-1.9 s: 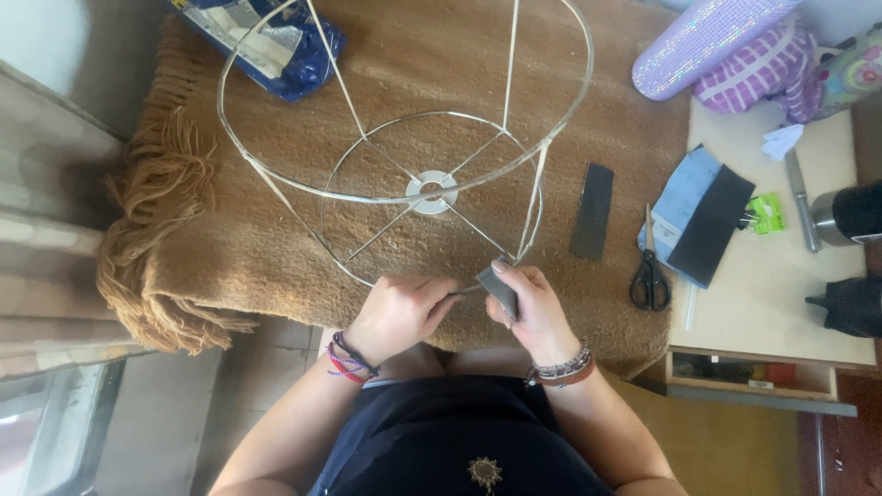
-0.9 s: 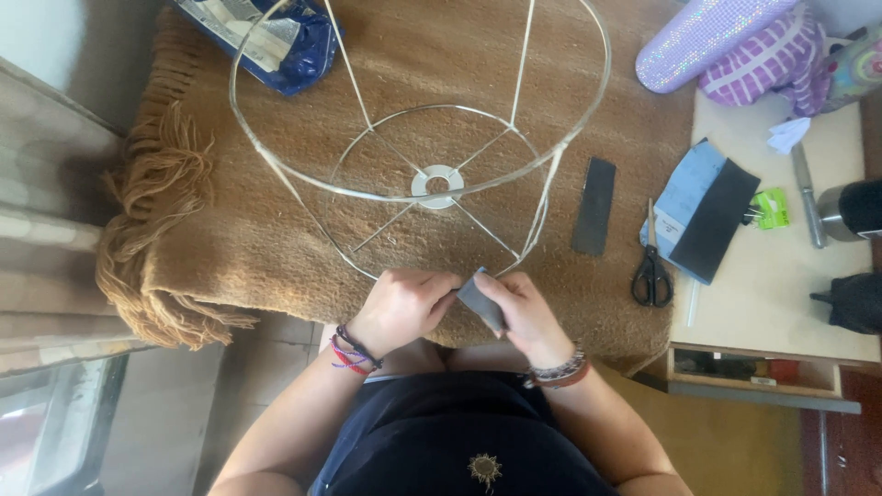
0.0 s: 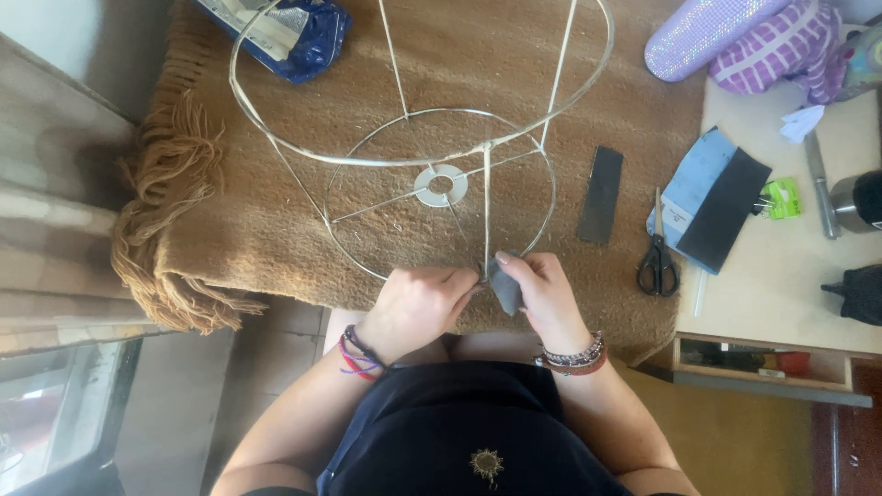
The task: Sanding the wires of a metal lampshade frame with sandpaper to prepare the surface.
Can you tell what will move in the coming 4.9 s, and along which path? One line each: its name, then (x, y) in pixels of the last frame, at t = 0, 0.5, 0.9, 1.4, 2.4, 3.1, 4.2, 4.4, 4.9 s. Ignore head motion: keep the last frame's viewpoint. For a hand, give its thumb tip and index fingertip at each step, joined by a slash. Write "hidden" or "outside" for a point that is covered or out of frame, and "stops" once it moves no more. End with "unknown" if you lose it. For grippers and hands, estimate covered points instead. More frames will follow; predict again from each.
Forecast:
wire lampshade frame: (433, 124) (445, 143) (452, 152) (451, 147) (427, 137) (413, 114) (438, 110) (441, 109) (444, 102)
small folded sandpaper piece: (504, 285) (526, 274) (524, 274) (534, 261) (535, 247) (457, 252) (483, 253) stops
left hand: (473, 287)/(466, 291) (481, 295)/(473, 299) (491, 291)/(483, 298) (490, 287)/(485, 295) (453, 284)/(441, 285) (442, 273)/(430, 267) (466, 269)/(457, 270) (468, 269)/(459, 270) (470, 267)/(464, 265)
right hand: (494, 255)/(502, 291) (520, 253)/(520, 285) (526, 251)/(528, 282) (525, 253)/(530, 283) (532, 243)/(537, 260) (468, 276)/(455, 258) (504, 275)/(488, 254) stops

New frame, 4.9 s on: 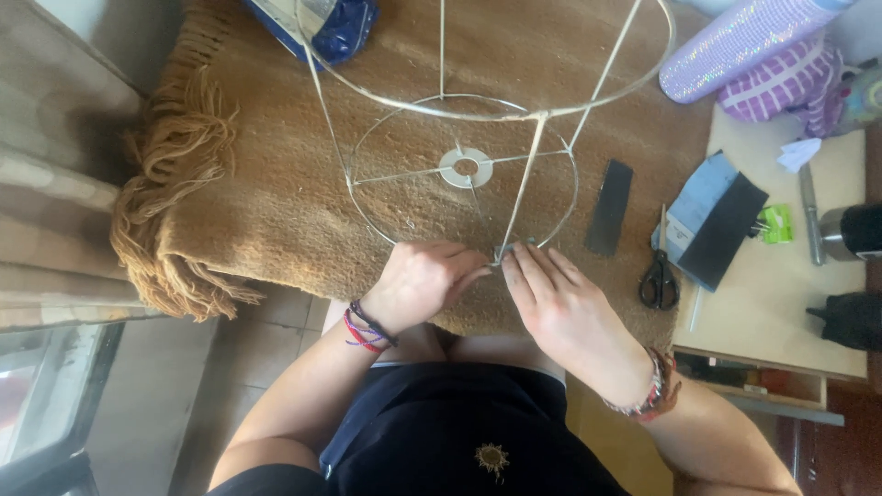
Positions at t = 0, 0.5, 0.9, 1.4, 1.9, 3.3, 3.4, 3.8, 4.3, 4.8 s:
wire lampshade frame: (475, 103) (472, 99) (473, 102) (476, 92) (479, 97) (469, 116) (465, 108) (489, 102) (494, 100) (494, 94)
small folded sandpaper piece: (506, 254) (545, 230) (557, 224) (515, 234) (506, 253) (548, 203) (533, 217) (542, 246) (508, 271) (572, 253)
left hand: (489, 270)/(482, 268) (485, 266)/(480, 262) (485, 268)/(478, 264) (489, 258)/(484, 258) (488, 267)/(483, 266) (463, 272)/(457, 274) (460, 270)/(454, 273) (418, 245)/(400, 255) (497, 278)/(479, 247) (476, 261)/(411, 253)
right hand: (524, 282)/(508, 257) (566, 261)/(545, 231) (567, 249)/(542, 223) (523, 264)/(507, 247) (512, 270)/(501, 254) (551, 231)/(536, 215) (541, 239)/(526, 224) (546, 256)/(531, 242) (517, 263)/(499, 255) (585, 286)/(567, 276)

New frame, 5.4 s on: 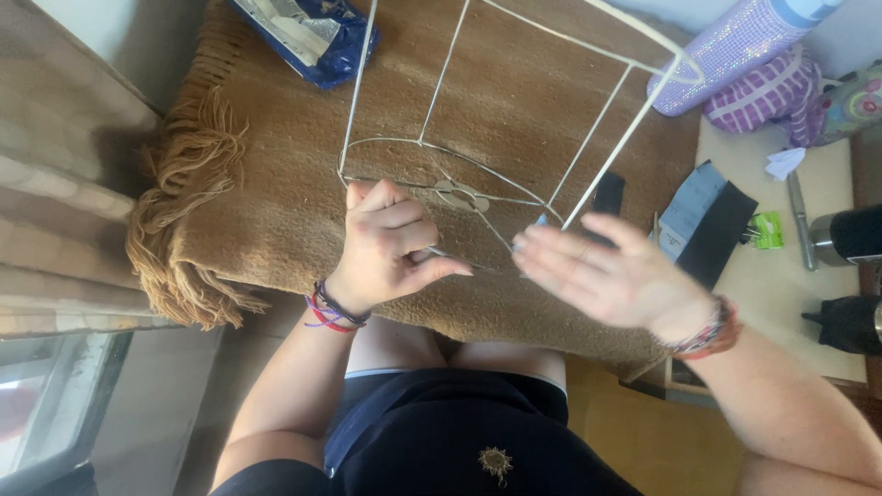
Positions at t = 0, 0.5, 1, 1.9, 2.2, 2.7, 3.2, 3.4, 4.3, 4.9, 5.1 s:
wire lampshade frame: (493, 110) (513, 122) (509, 122) (529, 141) (531, 140) (588, 114) (536, 88) (499, 100) (511, 113) (494, 111) (500, 110)
small folded sandpaper piece: (532, 234) (612, 172) (563, 221) hidden hidden hidden (581, 210) (538, 234) (568, 238) (588, 241) (563, 242)
left hand: (473, 272)/(408, 260) (480, 294)/(424, 273) (485, 294)/(429, 277) (505, 307)/(455, 288) (513, 308)/(462, 290) (447, 244)/(422, 189) (506, 201)/(516, 228) (492, 235)/(494, 244) (504, 262)/(501, 271) (489, 250)/(487, 268) (495, 255)/(490, 273)
right hand: (576, 238)/(528, 237) (590, 223)/(566, 216) (575, 255)/(546, 244) (586, 277)/(579, 274) (610, 263)/(591, 268) (606, 217)/(605, 228) (570, 207)/(562, 208) (533, 226)/(528, 224) (540, 267)/(527, 276) (589, 238)/(582, 232) (580, 242)/(574, 229)

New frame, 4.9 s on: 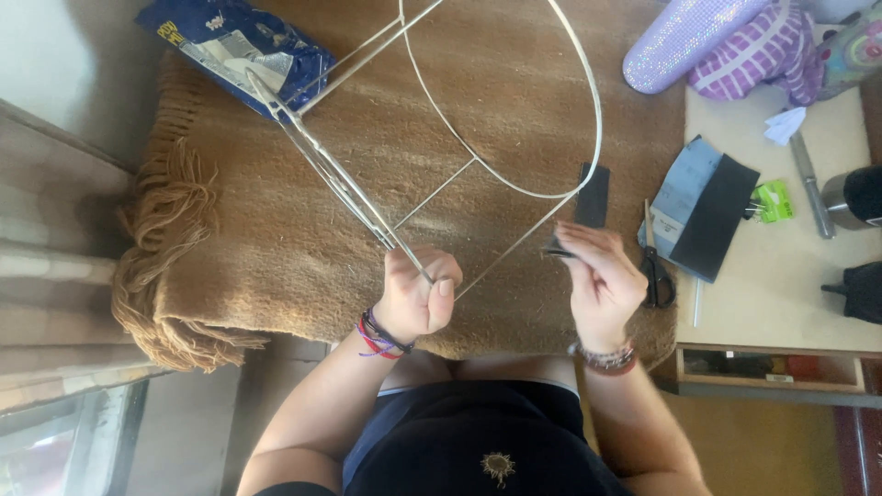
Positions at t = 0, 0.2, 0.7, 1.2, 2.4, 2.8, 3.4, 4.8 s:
wire lampshade frame: (434, 131) (441, 129) (448, 136) (446, 134) (452, 137) (447, 132) (439, 131) (421, 129)
small folded sandpaper piece: (560, 248) (542, 246) (537, 238) (511, 259) (560, 220) (552, 221) (540, 223) (584, 242)
left hand: (447, 277)/(454, 292) (453, 281)/(458, 296) (467, 300)/(463, 309) (463, 302)/(461, 306) (485, 309)/(473, 311) (457, 291)/(457, 303) (437, 274)/(444, 292) (391, 273)/(407, 271)
right hand: (560, 244)/(552, 239) (558, 245)/(551, 232) (548, 232)/(541, 230) (538, 240)/(529, 238) (565, 212)/(567, 225) (570, 213)/(555, 211) (533, 215)/(529, 226) (595, 240)/(588, 233)

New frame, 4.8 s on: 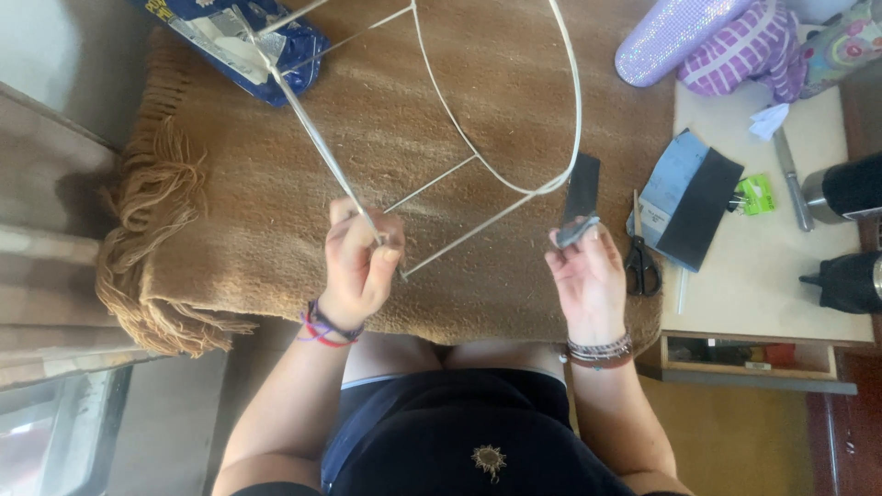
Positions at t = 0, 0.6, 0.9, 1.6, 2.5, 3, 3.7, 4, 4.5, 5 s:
wire lampshade frame: (420, 110) (425, 146) (418, 137) (419, 124) (421, 113) (424, 102) (426, 104) (427, 109) (426, 101) (443, 122)
small folded sandpaper piece: (576, 231) (574, 260) (568, 274) (427, 289) (516, 184) (520, 178) (527, 168) (548, 165) (430, 237) (561, 185)
left hand: (388, 252)/(403, 252) (343, 245)/(377, 245) (351, 220)/(386, 234) (379, 197)/(405, 246) (368, 180)/(400, 243) (363, 179)/(397, 238) (370, 183)/(407, 244) (376, 191)/(409, 251) (374, 188)/(405, 243) (403, 229)/(419, 270)
right hand: (586, 229)/(580, 222) (585, 256)/(569, 229) (595, 263)/(560, 245) (446, 272)/(419, 253) (514, 205)/(495, 166) (454, 239)/(436, 207) (490, 223)/(480, 197) (497, 221)/(488, 195) (456, 253)/(432, 216) (564, 194)/(546, 170)

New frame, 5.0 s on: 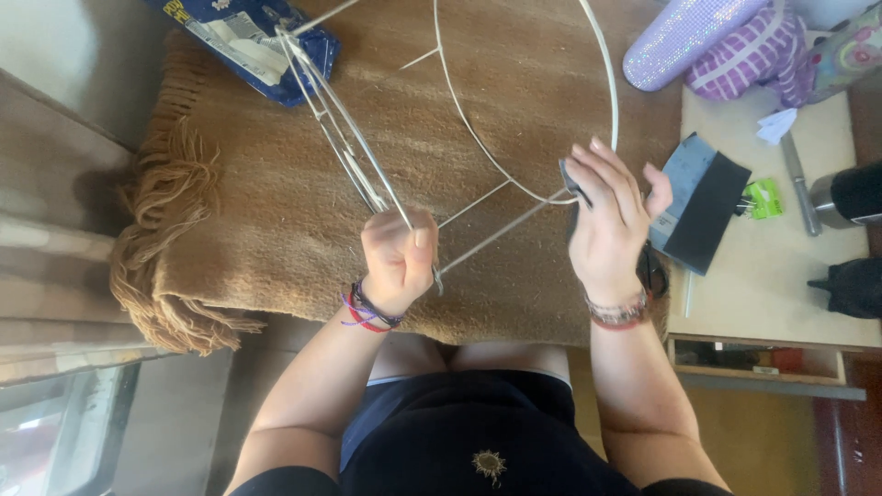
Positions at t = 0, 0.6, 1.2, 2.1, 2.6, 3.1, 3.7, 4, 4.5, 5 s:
wire lampshade frame: (458, 117) (444, 131) (475, 149) (476, 145) (470, 140) (461, 137) (454, 133) (448, 129) (453, 129) (443, 126)
small folded sandpaper piece: (573, 182) (580, 233) hidden hidden hidden hidden hidden hidden hidden (564, 239)
left hand: (417, 223)/(432, 265) (458, 274)/(461, 261) (458, 292)/(455, 287) (461, 291)/(458, 286) (456, 289)/(454, 286) (455, 282)/(450, 284) (453, 278)/(447, 284) (453, 277)/(444, 286) (450, 271)/(442, 286) (447, 267)/(438, 263)
right hand: (576, 191)/(558, 167) (600, 235)/(576, 213) (491, 273)/(475, 255) (508, 258)/(498, 239) (498, 262)/(484, 244) (482, 273)/(469, 253) (501, 250)/(488, 224) (499, 246)/(488, 227) (512, 241)/(501, 224) (568, 239)/(566, 217)

